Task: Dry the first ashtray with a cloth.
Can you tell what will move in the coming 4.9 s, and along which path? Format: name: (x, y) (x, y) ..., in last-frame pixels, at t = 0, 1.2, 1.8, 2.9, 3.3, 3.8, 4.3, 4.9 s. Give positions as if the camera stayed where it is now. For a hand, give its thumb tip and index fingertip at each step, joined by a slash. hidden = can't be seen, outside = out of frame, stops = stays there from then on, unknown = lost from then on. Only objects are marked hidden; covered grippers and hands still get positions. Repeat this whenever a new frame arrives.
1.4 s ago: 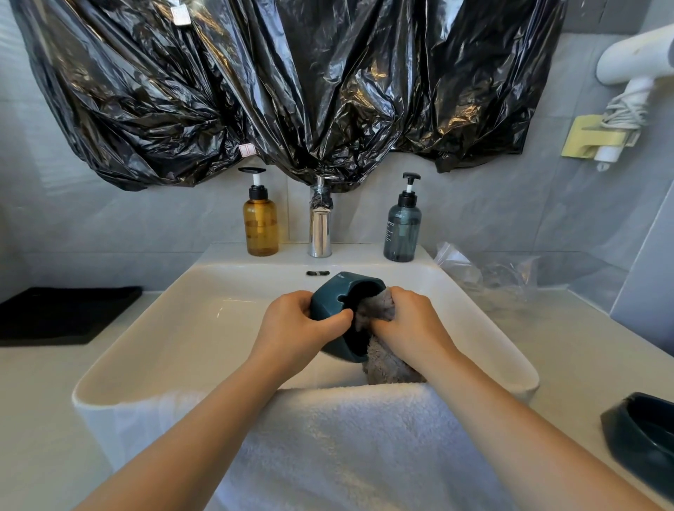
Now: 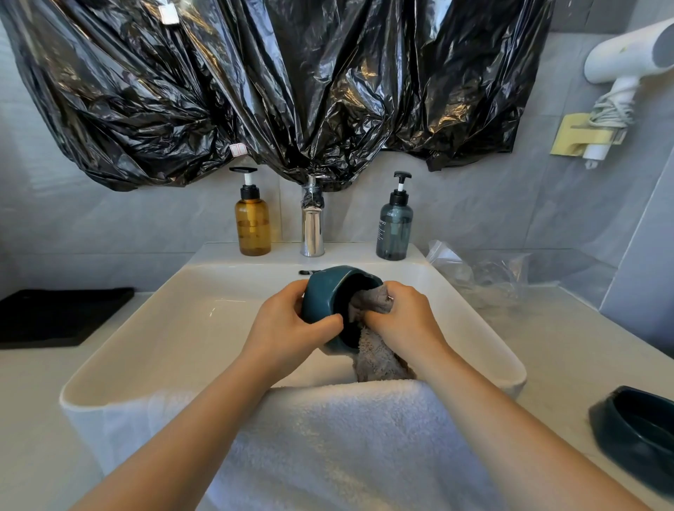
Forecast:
dark teal faceted ashtray: (340, 306) (344, 298) (347, 290) (346, 296) (346, 301) (348, 298) (344, 293) (349, 292)
left hand: (342, 318)/(333, 290) (342, 318)/(331, 304) (354, 320)/(335, 296) (349, 307)/(328, 285) (346, 309)/(335, 294) (352, 315)/(336, 297) (344, 308)/(332, 287) (350, 310)/(328, 285)

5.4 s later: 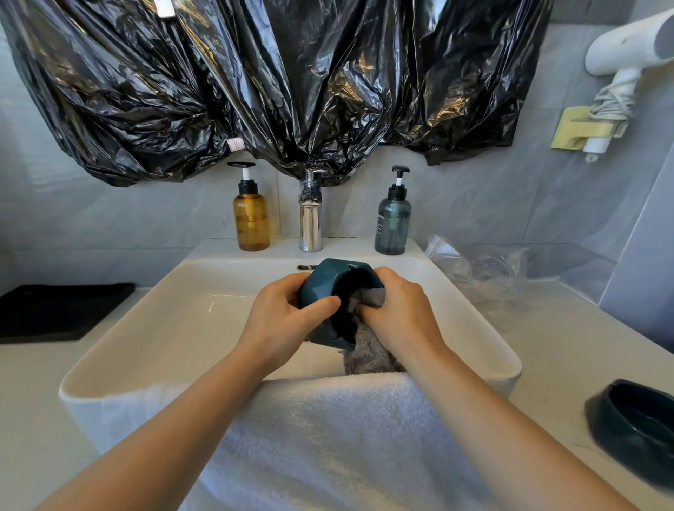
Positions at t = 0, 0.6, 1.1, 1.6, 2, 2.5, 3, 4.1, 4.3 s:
dark teal faceted ashtray: (339, 299) (342, 286) (340, 287) (339, 299) (340, 293) (338, 302) (324, 311) (333, 328) (332, 335)
left hand: (337, 298)/(336, 284) (334, 308)/(326, 283) (339, 299)/(321, 270) (333, 289)/(333, 277) (337, 297)/(325, 272) (331, 291)/(331, 270) (318, 280)/(315, 275) (325, 273)/(328, 297) (321, 288)/(327, 306)
right hand: (361, 301)/(366, 288) (346, 302)/(364, 283) (359, 296)/(370, 281) (359, 299)/(364, 283) (360, 299)/(367, 289) (362, 290)/(370, 271) (358, 283)/(371, 266) (352, 286)/(350, 290) (341, 294)/(346, 299)

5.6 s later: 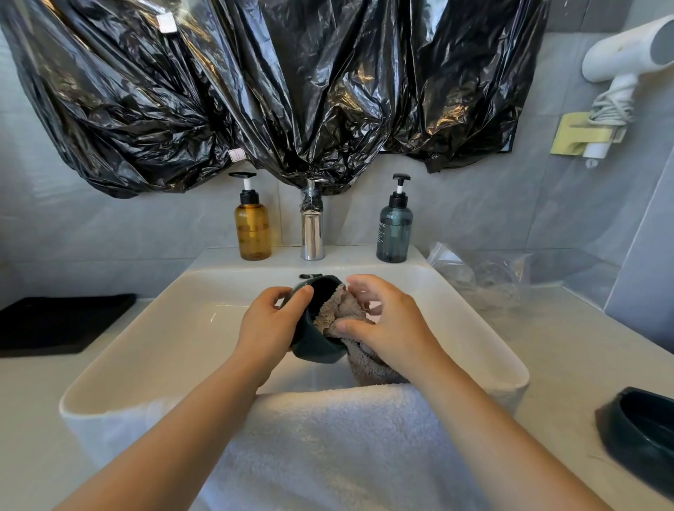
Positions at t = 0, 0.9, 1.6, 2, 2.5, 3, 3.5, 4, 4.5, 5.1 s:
dark teal faceted ashtray: (318, 319) (319, 323) (321, 319) (317, 316) (315, 320) (313, 323) (316, 323) (318, 319) (319, 319) (307, 310)
gray-brown cloth: (355, 332) (344, 324) (348, 311) (352, 305) (331, 311) (342, 307) (352, 311) (343, 314) (349, 311) (366, 339)
left hand: (306, 282)/(300, 286) (309, 286)/(302, 292) (307, 288)/(299, 294) (303, 287)/(293, 289) (305, 287)/(299, 295) (304, 289)/(298, 298) (306, 289)/(297, 297) (309, 288)/(299, 292) (308, 289)/(297, 294) (282, 282)/(275, 294)
right hand: (336, 326)/(344, 281) (309, 359)/(302, 313) (320, 363)/(317, 360) (318, 353)/(319, 348) (312, 358)/(306, 326) (311, 361)/(298, 313) (305, 361)/(336, 360) (315, 354)/(298, 322) (319, 356)/(316, 362) (355, 298)/(357, 305)

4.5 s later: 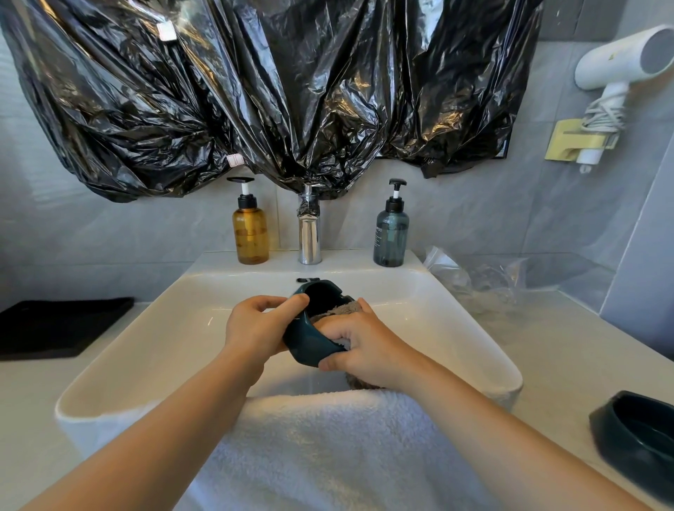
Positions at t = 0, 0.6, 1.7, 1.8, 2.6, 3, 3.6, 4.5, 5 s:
dark teal faceted ashtray: (315, 322) (303, 314) (326, 308) (333, 313) (325, 334) (320, 341) (318, 332) (328, 341) (315, 341)
gray-brown cloth: (344, 315) (362, 342) (366, 356) (371, 358) (368, 338) (361, 345) (357, 347) (359, 348) (353, 351)
left hand: (304, 293)/(293, 298) (279, 285)/(272, 298) (291, 286)/(292, 294) (298, 286)/(294, 283) (327, 319)/(327, 335) (319, 319)/(329, 332) (313, 313)/(322, 327) (322, 316)/(329, 332) (313, 294)/(322, 315)
right hand: (315, 360)/(311, 366) (351, 302)/(352, 309) (356, 293)/(348, 311) (362, 295)/(352, 313) (378, 288)/(371, 278) (350, 299)/(338, 290) (336, 317)/(328, 307) (351, 299)/(336, 288) (351, 302)/(333, 288)

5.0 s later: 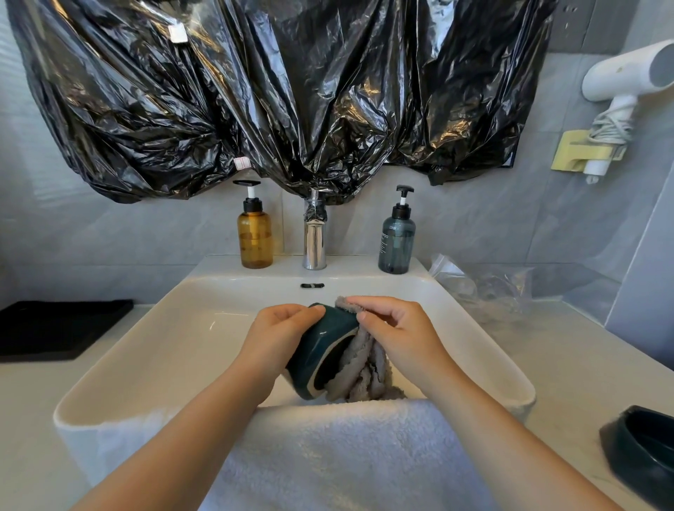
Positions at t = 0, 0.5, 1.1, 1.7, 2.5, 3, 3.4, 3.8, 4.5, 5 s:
dark teal faceted ashtray: (322, 349) (323, 348) (335, 335) (325, 347) (335, 338) (328, 342) (330, 342) (333, 342) (326, 349) (332, 351)
gray-brown cloth: (361, 359) (365, 355) (367, 352) (364, 356) (370, 353) (363, 352) (364, 357) (366, 356) (368, 360) (376, 357)
left hand: (322, 300)/(329, 322) (329, 310)/(337, 318) (332, 330)/(341, 334) (330, 312)/(335, 330) (326, 326)/(336, 330) (333, 316)/(345, 325) (334, 320)/(346, 328) (334, 324)/(345, 332) (331, 309)/(342, 328) (345, 320)/(344, 337)
right hand: (359, 309)/(342, 294) (367, 308)/(354, 295) (363, 304)/(354, 289) (359, 305)/(347, 296) (367, 297)/(348, 289) (357, 306)/(342, 289) (351, 315)/(333, 289) (358, 308)/(338, 288) (353, 312)/(334, 294) (363, 302)/(340, 300)

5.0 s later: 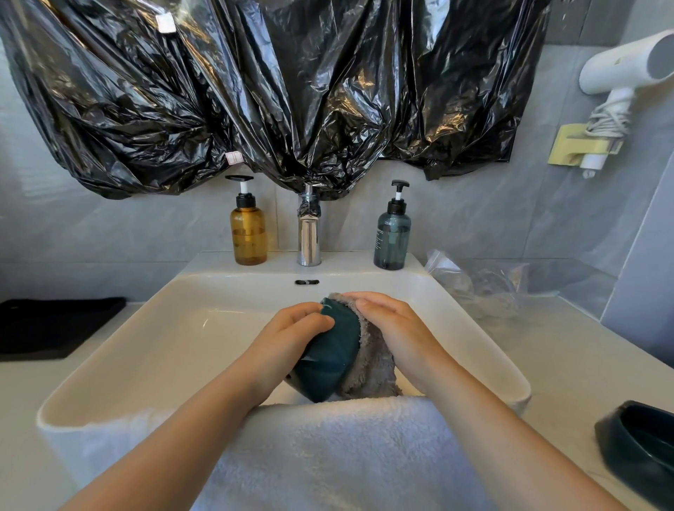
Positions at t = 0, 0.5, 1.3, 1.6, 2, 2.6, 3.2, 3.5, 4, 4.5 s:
dark teal faceted ashtray: (324, 349) (331, 332) (333, 325) (320, 350) (323, 348) (317, 348) (329, 347) (327, 336) (324, 336) (331, 340)
gray-brown cloth: (370, 355) (365, 349) (365, 349) (361, 358) (365, 357) (361, 349) (368, 354) (356, 353) (353, 353) (368, 351)
left hand: (338, 317)/(338, 334) (327, 326)/(344, 323) (322, 323)/(340, 319) (325, 305)/(333, 330) (331, 310)/(341, 324) (314, 299)/(324, 328) (339, 332)/(348, 324) (325, 323)/(342, 322) (325, 323)/(342, 321) (329, 317)/(346, 325)
right hand: (357, 299)/(334, 297) (360, 296)/(348, 282) (370, 291)/(350, 286) (346, 307)/(327, 295) (353, 303)/(333, 293) (359, 300)/(342, 281) (358, 305)/(331, 293) (349, 309)/(330, 288) (344, 307)/(326, 280) (356, 295)/(339, 294)

